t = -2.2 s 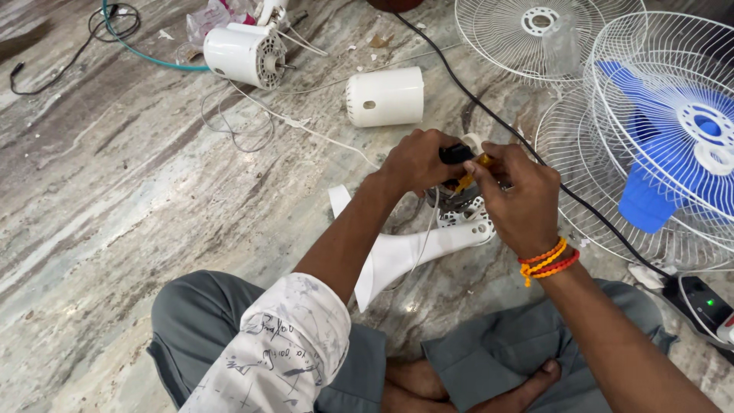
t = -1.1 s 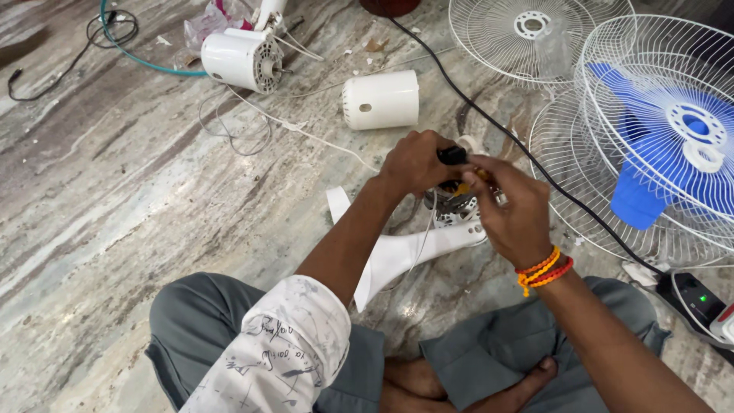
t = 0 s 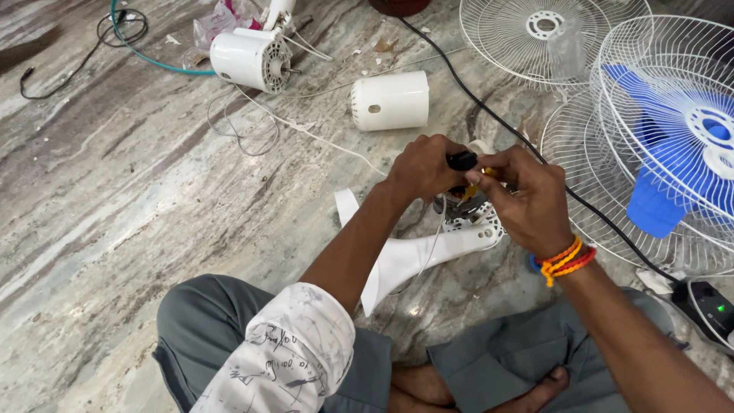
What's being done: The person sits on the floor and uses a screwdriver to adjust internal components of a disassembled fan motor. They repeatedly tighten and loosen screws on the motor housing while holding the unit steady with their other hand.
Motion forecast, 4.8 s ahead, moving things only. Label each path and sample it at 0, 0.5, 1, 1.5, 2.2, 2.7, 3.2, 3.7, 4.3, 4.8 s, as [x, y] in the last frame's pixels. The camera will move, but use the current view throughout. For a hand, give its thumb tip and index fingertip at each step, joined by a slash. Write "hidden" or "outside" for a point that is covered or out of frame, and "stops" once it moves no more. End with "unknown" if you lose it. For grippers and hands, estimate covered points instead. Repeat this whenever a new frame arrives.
right hand: [475, 177]/[484, 166] [473, 168]/[482, 150] [476, 177]/[469, 152] [473, 177]/[478, 151] [469, 182]/[468, 164] [483, 184]/[492, 165] [473, 186]/[482, 167] [474, 185]/[488, 159] [478, 180]/[485, 151] [473, 196]/[462, 176]

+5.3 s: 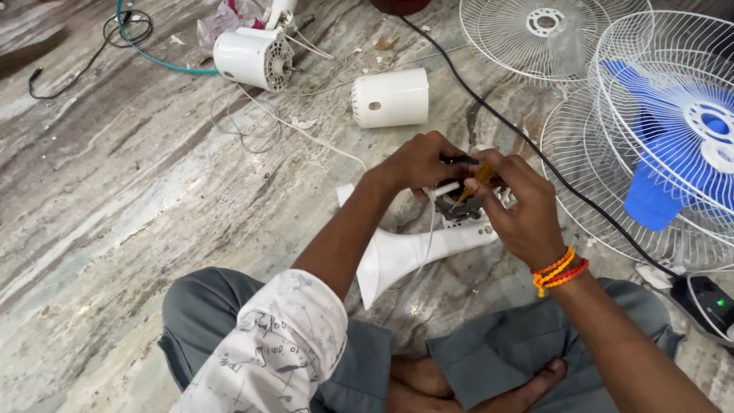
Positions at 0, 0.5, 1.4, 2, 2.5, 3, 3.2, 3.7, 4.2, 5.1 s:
yellow-handled screwdriver: [475, 182] [478, 179] [469, 177] [472, 181] [482, 183] [492, 185] [499, 184] [491, 186] [489, 189] [462, 188]
right hand: [471, 182]/[475, 154] [475, 173]/[488, 152] [468, 175]/[468, 146] [476, 168]/[470, 163] [487, 141]/[496, 183] [481, 178]/[506, 173] [495, 182]/[502, 183] [486, 187]/[492, 183] [483, 192]/[487, 185] [478, 190]/[479, 189]

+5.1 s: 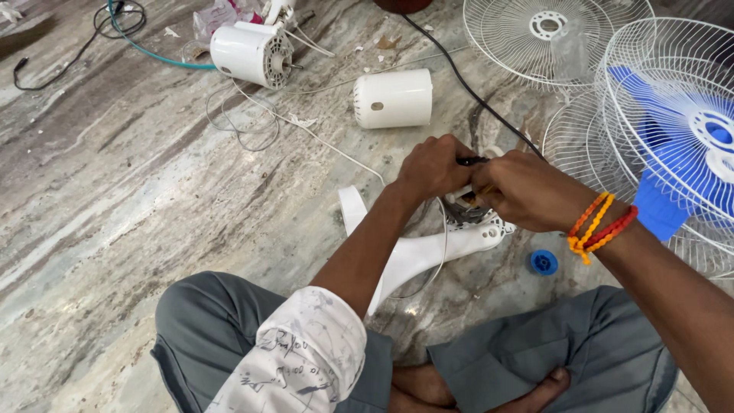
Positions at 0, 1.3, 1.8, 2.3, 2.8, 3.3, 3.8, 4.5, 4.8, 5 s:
yellow-handled screwdriver: [474, 197] [484, 193] hidden hidden hidden hidden hidden [497, 192] [552, 188] [544, 186]
left hand: [479, 173]/[473, 163] [481, 166]/[470, 168] [473, 171]/[470, 163] [472, 167]/[468, 161] [463, 167]/[472, 162] [483, 166]/[472, 161] [472, 165]/[469, 160] [484, 163]/[461, 167] [474, 157]/[467, 158] [470, 163]/[467, 164]
right hand: [491, 200]/[491, 199] [492, 195]/[512, 192] [477, 198]/[497, 192] [480, 202]/[497, 198] [486, 201]/[494, 200] [466, 202]/[478, 199] [501, 207]/[500, 203] [515, 212]/[525, 191] [528, 194]/[545, 185] [525, 201]/[524, 204]

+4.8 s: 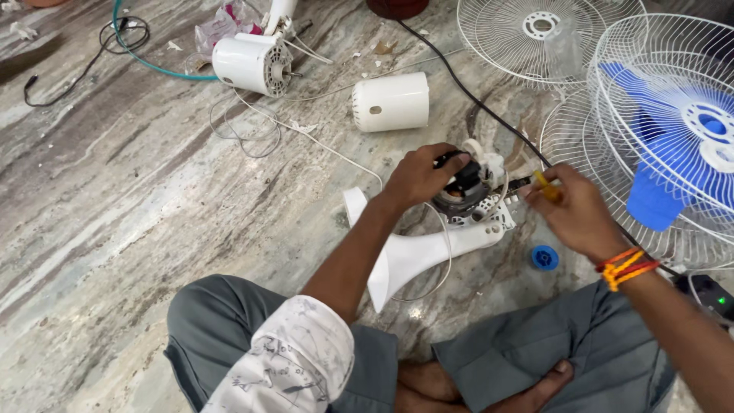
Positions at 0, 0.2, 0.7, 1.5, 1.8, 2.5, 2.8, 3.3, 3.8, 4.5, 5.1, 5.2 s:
yellow-handled screwdriver: [544, 185] [537, 184] [506, 193] [501, 187] [499, 191] [516, 177] [511, 181] [509, 185] [504, 187] [503, 187] hidden hidden
exposed fan motor on white stand: [462, 185] [463, 189] [474, 195] [478, 193] [475, 194] [489, 203] [488, 204] [484, 206] [484, 208] [483, 208] [478, 204] [476, 203]
left hand: [467, 157]/[461, 158] [464, 163]/[461, 164] [485, 184]/[455, 175] [459, 204]/[459, 172] [477, 229]/[464, 167] [492, 237]/[482, 176] [489, 239]/[485, 175] [486, 242]/[482, 177] [485, 244]/[483, 179] [483, 244]/[481, 180] [482, 238]/[473, 175] [483, 236]/[472, 176]
right hand: [521, 191]/[538, 182] [519, 199]/[518, 202] [472, 209]/[503, 185] [495, 203]/[502, 163] [491, 209]/[502, 177] [518, 188]/[519, 171] [508, 185]/[521, 180] [513, 191]/[522, 184] [505, 191]/[515, 190] [500, 187]/[524, 191] [499, 186]/[525, 180] [495, 184]/[528, 183]

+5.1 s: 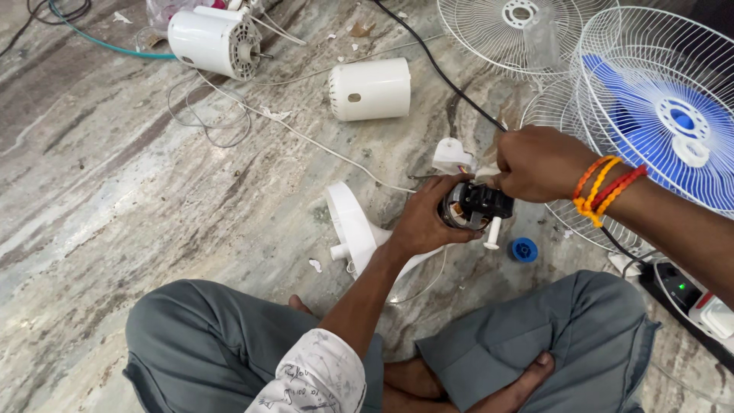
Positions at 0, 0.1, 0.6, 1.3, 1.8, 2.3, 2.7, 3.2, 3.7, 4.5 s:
left hand: [475, 239]/[467, 173] [476, 237]/[466, 174] [478, 242]/[470, 177] [478, 249]/[481, 184] [480, 241]/[474, 177] [481, 243]/[478, 179] stops
right hand: [495, 186]/[521, 181] [492, 185]/[524, 185] [522, 191]/[521, 193] [504, 192]/[535, 209] [504, 197]/[525, 196] [523, 201]/[528, 195] [509, 195]/[520, 196] [505, 197]/[522, 197] [502, 193]/[526, 201] [502, 188]/[527, 201]

